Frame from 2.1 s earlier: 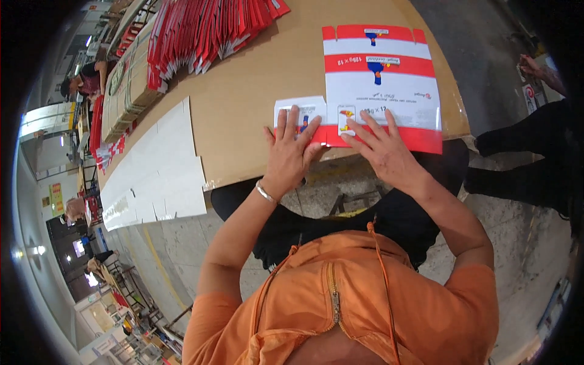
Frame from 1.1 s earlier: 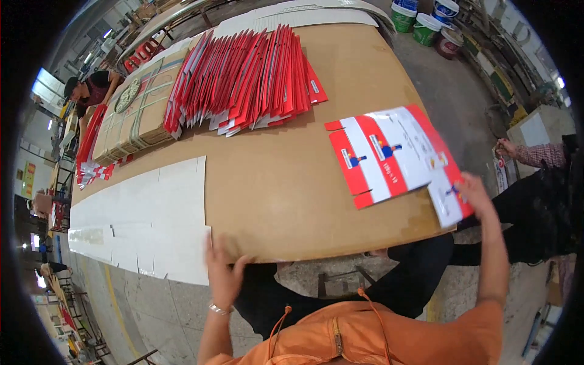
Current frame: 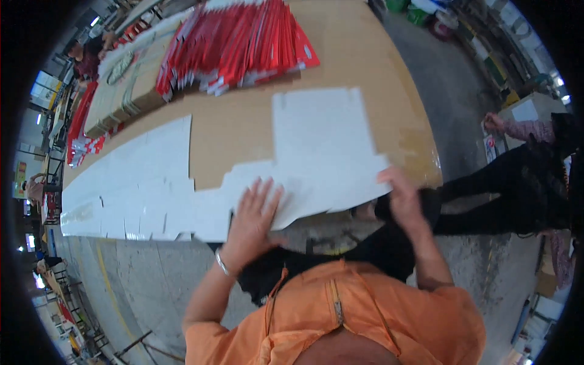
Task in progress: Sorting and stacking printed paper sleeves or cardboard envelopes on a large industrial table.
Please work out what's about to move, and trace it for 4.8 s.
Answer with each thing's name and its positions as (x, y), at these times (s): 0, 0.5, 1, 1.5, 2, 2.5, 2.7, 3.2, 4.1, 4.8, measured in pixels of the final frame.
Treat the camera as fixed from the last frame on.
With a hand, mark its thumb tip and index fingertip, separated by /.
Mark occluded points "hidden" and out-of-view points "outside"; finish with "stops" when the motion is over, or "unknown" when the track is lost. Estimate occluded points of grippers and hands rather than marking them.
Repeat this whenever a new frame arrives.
red and white printed carton blank: (308, 164) (353, 172) (359, 152) (391, 162) (373, 148) (371, 143) (375, 146) (377, 148) (383, 148) (383, 150)
left hand: (281, 233)/(283, 191) (306, 191)/(301, 177) (351, 182)/(352, 159) (379, 220)/(380, 176) (291, 208)/(299, 196) (328, 198)/(309, 157) (285, 218)/(281, 178) (278, 161)/(263, 149) (331, 187)/(335, 162) (333, 179)/(324, 150)
right hand: (388, 187)/(379, 182) (417, 203)/(421, 188) (415, 193)/(427, 187) (413, 176)/(417, 161) (419, 177)/(413, 155) (355, 199)/(358, 165) unknown

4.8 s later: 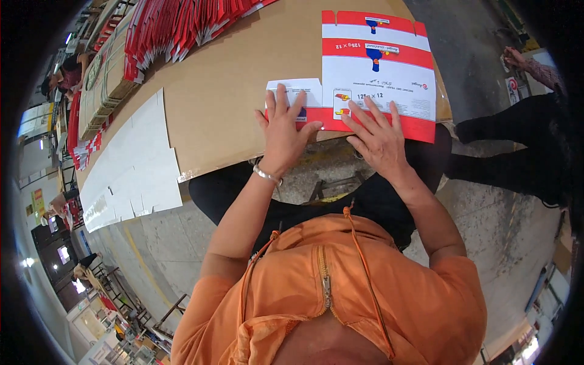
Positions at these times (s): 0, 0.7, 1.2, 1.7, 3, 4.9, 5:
red and white printed carton blank: (372, 82) (385, 47) outside stops
red and white printed carton blank: (137, 164) (137, 164) (139, 157) (240, 105) (396, 102) (357, 84) (356, 85)
left hand: (319, 121)/(303, 90) (226, 173)/(194, 148) (185, 208)/(174, 198) (269, 190)/(256, 148) (381, 160)/(382, 112) (259, 112)/(247, 98) (260, 113)/(248, 95)
right hand: (351, 137)/(346, 116) (455, 100)/(449, 85) outside (311, 146)/(299, 140) (398, 133)/(387, 133) (363, 132)/(342, 105) (367, 129)/(342, 104)

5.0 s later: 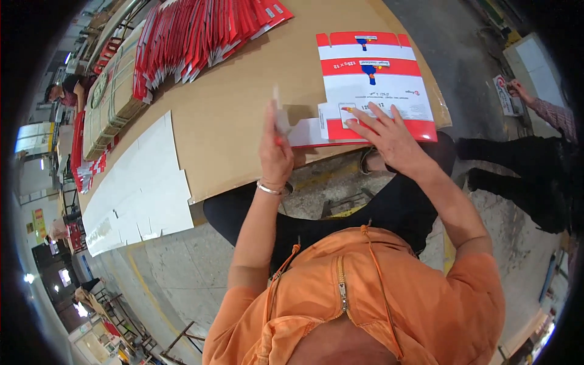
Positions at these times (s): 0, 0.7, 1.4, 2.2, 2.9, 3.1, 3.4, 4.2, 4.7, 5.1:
red and white printed carton blank: (368, 96) (377, 98) (392, 109) (279, 1) (287, 9) stops
red and white printed carton blank: (141, 184) (141, 184) (141, 184) (147, 170) (351, 118) (362, 122) (362, 108) (370, 94) (388, 107) (355, 98)
left hand: (276, 129)/(263, 112) (328, 144)/(327, 116) (374, 164)/(347, 127) (188, 223)/(178, 213) (295, 169)/(299, 149) (305, 134)/(297, 120) (350, 155)/(354, 137) (381, 188)/(377, 135) (286, 146)/(286, 138) (312, 173)/(297, 128)
right hand: (376, 140)/(352, 117) (380, 146)/(353, 133) (383, 178)/(377, 170) (293, 5)/outside (434, 147)/(430, 137) (434, 153)/(435, 137) (424, 135)/(449, 111) (415, 130)/(413, 107) (430, 124)/(428, 89) (351, 156)/(343, 118)

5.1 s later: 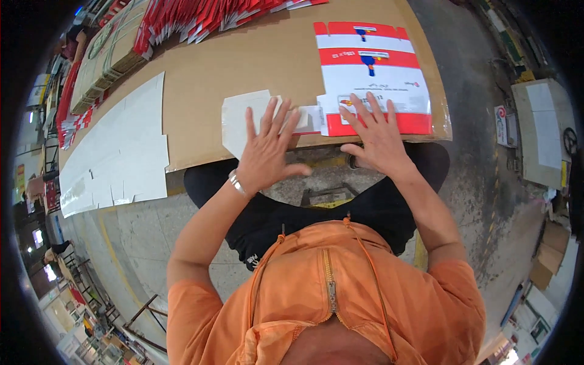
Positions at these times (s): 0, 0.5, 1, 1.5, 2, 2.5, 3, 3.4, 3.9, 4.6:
red and white printed carton blank: (363, 91) (374, 92) (389, 95) (387, 96) (389, 96) (414, 101) outside outside stops
red and white printed carton blank: (126, 148) (126, 148) (126, 148) (126, 148) (126, 148) (126, 148) (126, 148) (118, 144) (317, 124) (354, 103)
left hand: (302, 158)/(296, 110) (262, 111)/(238, 99) (326, 137)/(334, 107) (325, 133)/(332, 107) (330, 131)/(331, 99) (370, 170)/(350, 125) (177, 198)/(150, 172) (140, 188)/(138, 180) (248, 177)/(262, 141) (345, 152)/(345, 133)
right hand: (344, 148)/(344, 109) (347, 153)/(350, 116) (382, 134)/(358, 107) (371, 143)/(349, 123) (374, 147)/(352, 127) (396, 173)/(396, 163) (411, 9)/outside (276, 25)/(275, 5) (409, 138)/(401, 132) (421, 146)/(441, 127)

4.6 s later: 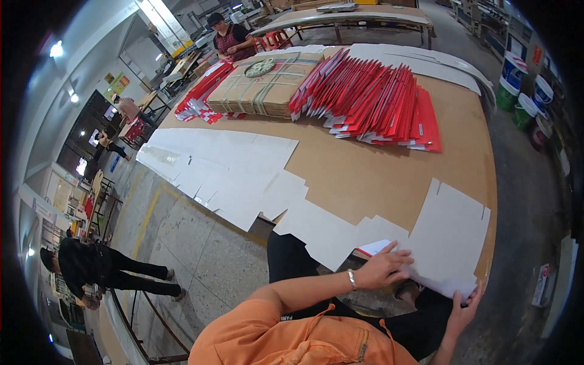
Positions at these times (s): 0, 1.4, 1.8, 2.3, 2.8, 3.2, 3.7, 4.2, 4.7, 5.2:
red and white printed carton blank: (424, 245) (436, 226) (426, 235) (428, 241) (433, 238) (434, 240) (435, 237) (453, 254) (463, 153) (425, 118)
red and white printed carton blank: (237, 169) (237, 169) (237, 169) (237, 169) (237, 169) (237, 169) (237, 169) (237, 169) (237, 169) (262, 165)
left hand: (401, 279)/(407, 265) (349, 241)/(350, 238) (374, 266)/(378, 229) (337, 214)/(318, 195) (368, 246)/(385, 230) (378, 252)/(392, 235) (386, 251)/(395, 225) (401, 293)/(404, 254) (252, 240)/(245, 206) (271, 213)/(275, 205)
right hand: (458, 294)/(480, 281) (460, 273)/(462, 247) (401, 277)/(405, 251) (393, 283)/(402, 255) (420, 278)/(406, 250) (415, 276)/(402, 256) (416, 276)/(402, 257) (423, 306)/(426, 298) (490, 170)/(493, 160) (391, 190)/(388, 167)

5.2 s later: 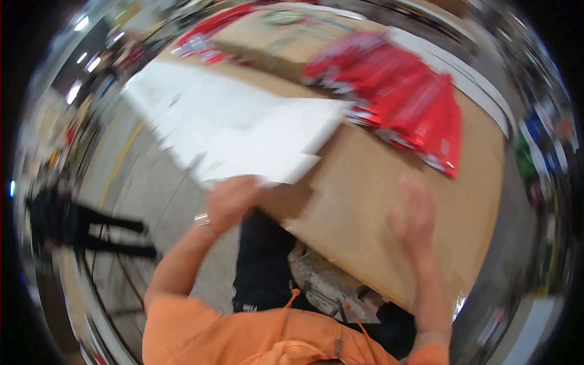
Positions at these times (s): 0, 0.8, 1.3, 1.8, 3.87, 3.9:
red and white printed carton blank: (251, 132) (388, 254) (402, 251) (414, 252) (410, 257) (410, 258)
left hand: (251, 197)/(257, 188) (338, 263)/(350, 255) (363, 279)/(375, 272) (384, 290)/(404, 265) (308, 235)/(320, 204) (313, 232)/(319, 195)
right hand: (395, 207)/(401, 182) (429, 325)/(426, 319) (418, 316)/(439, 305) (408, 316)/(414, 312) (365, 296)/(384, 272) (365, 296)/(384, 272)

